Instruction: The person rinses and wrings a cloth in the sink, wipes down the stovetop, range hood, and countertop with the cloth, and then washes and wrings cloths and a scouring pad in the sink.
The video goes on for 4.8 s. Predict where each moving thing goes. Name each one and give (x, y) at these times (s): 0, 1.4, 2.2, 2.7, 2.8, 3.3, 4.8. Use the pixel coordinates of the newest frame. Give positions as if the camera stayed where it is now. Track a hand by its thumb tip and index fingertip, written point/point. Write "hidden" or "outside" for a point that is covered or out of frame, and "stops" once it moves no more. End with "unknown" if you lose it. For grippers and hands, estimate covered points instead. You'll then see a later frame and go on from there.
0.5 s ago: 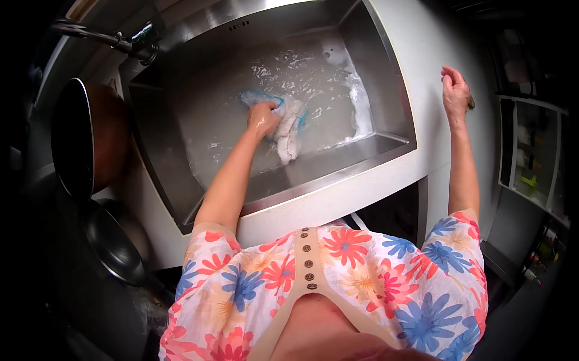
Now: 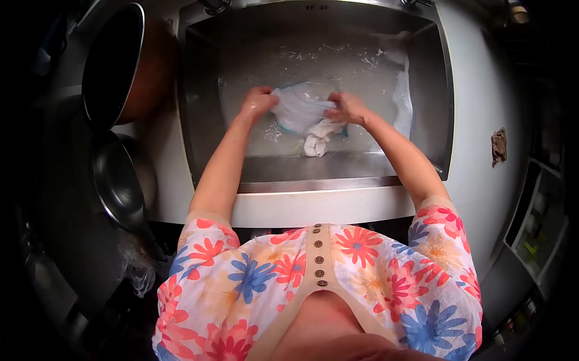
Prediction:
white cloth: (318, 139) (276, 81) (233, 94) (257, 85) (265, 73) (302, 90) (342, 94)
thin blue-edged dishcloth: (299, 108) (255, 85) (256, 98) (256, 106) (252, 102) (275, 110) (275, 110)
left hand: (280, 98)/(280, 94) (243, 86)/(246, 85) (242, 90)/(248, 86) (232, 89)/(230, 85) (233, 87)/(233, 84) (261, 89)/(267, 88) (341, 78)/(356, 83)
right hand: (329, 112)/(331, 103) (312, 56)/(323, 53) (232, 92)/(244, 87) (280, 72)/(288, 64) (276, 72)/(287, 64) (342, 78)/(350, 80) (354, 60)/(331, 64)

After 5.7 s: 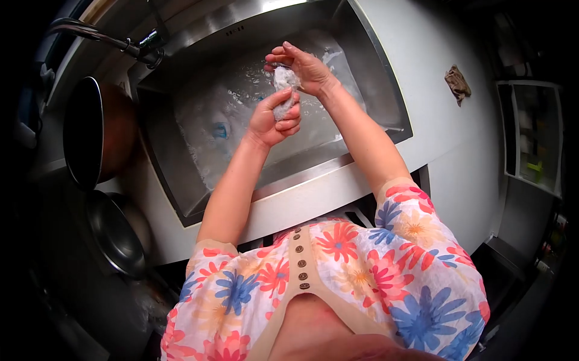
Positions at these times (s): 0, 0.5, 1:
white cloth: (285, 88) (277, 104) (276, 114)
left hand: (289, 90)/(294, 101) (295, 115)/(290, 119) (291, 124)/(275, 116)
right hand: (284, 42)/(276, 58) (271, 68)/(272, 87) (280, 103)/(284, 111)

